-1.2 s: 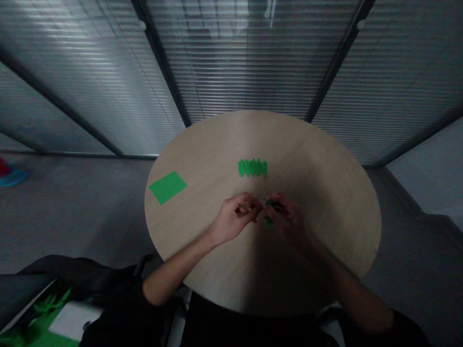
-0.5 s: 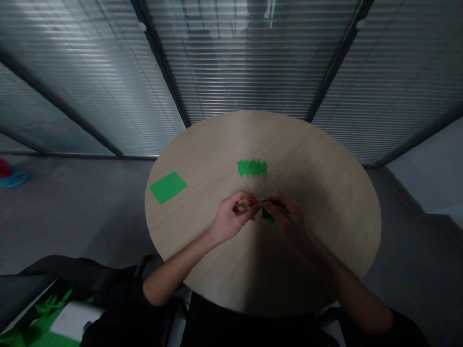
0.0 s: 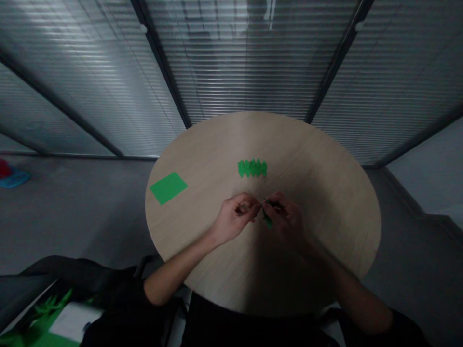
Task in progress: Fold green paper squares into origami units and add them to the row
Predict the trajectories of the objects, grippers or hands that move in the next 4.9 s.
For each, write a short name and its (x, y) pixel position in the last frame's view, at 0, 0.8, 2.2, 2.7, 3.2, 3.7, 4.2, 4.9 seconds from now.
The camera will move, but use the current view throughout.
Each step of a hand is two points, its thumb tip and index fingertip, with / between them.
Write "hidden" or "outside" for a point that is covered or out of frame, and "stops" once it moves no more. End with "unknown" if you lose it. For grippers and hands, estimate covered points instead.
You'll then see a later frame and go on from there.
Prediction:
small folded green origami unit: (265, 214) (265, 213) (264, 207) (261, 205) (260, 203) (262, 203) (261, 205) (268, 196)
left hand: (260, 206)/(257, 210) (260, 205)/(257, 208) (259, 204)/(257, 204) (260, 206)/(254, 209) (259, 203)/(253, 202) (260, 204)/(255, 201) (260, 203)/(255, 201) (252, 195)/(249, 199)
right hand: (264, 205)/(265, 209) (263, 204)/(264, 208) (264, 201)/(266, 199) (264, 201)/(265, 200) (264, 200)/(265, 201) (264, 201)/(266, 200) (261, 203)/(264, 205) (270, 194)/(267, 198)

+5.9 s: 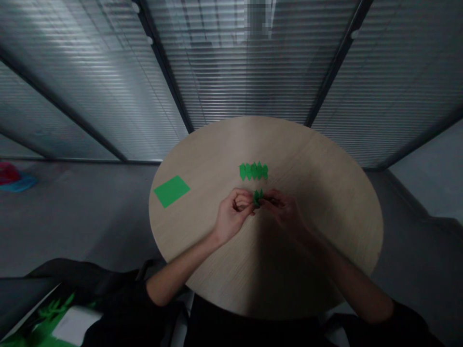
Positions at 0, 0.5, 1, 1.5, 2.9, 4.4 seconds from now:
small folded green origami unit: (258, 199) (259, 202) (259, 203) (259, 202) (259, 196) (241, 187)
left hand: (257, 204)/(250, 199) (257, 208)/(250, 197) (258, 207)/(250, 195) (258, 206)/(249, 197) (247, 194)/(245, 192) (241, 186)/(238, 190)
right hand: (259, 200)/(259, 202) (256, 203)/(256, 206) (255, 204)/(255, 209) (254, 205)/(254, 211) (263, 192)/(262, 194) (258, 192)/(259, 197)

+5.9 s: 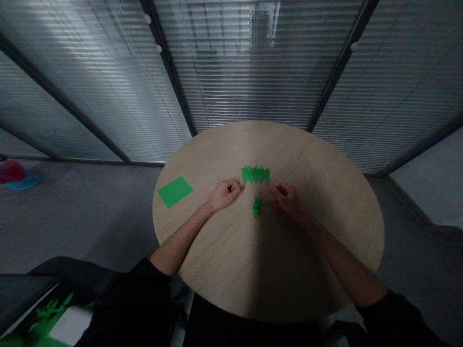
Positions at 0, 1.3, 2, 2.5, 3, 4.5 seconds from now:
left hand: (244, 189)/(234, 196) (239, 184)/(231, 194) (239, 185)/(231, 194) (238, 184)/(229, 194) (233, 180)/(233, 187) (221, 190)/(222, 190)
right hand: (270, 188)/(270, 194) (258, 204)/(258, 208) (260, 205)/(257, 208) (273, 190)/(271, 196) (272, 190)/(272, 196) (259, 207)/(258, 206)

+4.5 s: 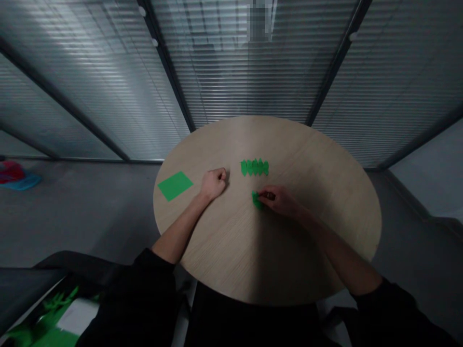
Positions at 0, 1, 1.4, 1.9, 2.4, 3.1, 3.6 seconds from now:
small folded green origami unit: (257, 200) (254, 196) (238, 176) (237, 167) stops
left hand: (220, 183)/(221, 182) (254, 196)/(250, 197) (235, 175)/(234, 178) (233, 166)/(234, 170) (232, 167)/(234, 168) (230, 174)/(225, 185) (245, 198)/(237, 206)
right hand: (258, 199)/(257, 198) (257, 194)/(256, 195) (261, 190)/(259, 192) stops

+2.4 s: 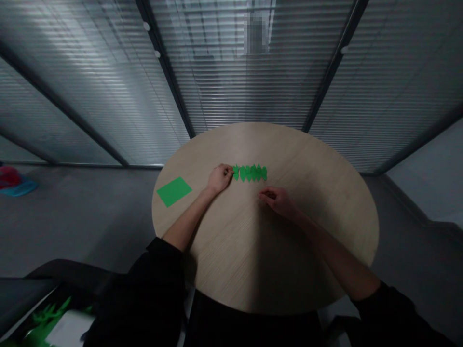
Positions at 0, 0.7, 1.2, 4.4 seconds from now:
left hand: (231, 172)/(233, 173) (229, 179)/(224, 190) (244, 203)/(236, 212) (164, 194)/(157, 201)

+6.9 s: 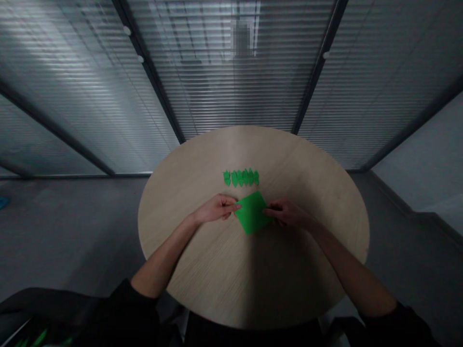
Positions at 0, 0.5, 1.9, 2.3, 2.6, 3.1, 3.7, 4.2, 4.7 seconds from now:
left hand: (243, 210)/(232, 217) (243, 210)/(239, 214) (238, 203)/(241, 204) (241, 207)/(240, 206) (247, 208)/(249, 202) (256, 213)/(249, 215) (253, 210)/(248, 212) (254, 209)/(251, 198) (256, 212)/(252, 211)
right hand: (262, 213)/(269, 218) (263, 213)/(267, 213) (266, 208)/(261, 204) (266, 216)/(259, 215) (254, 222)/(250, 221) (253, 218)/(253, 214) (258, 214)/(263, 212) stops

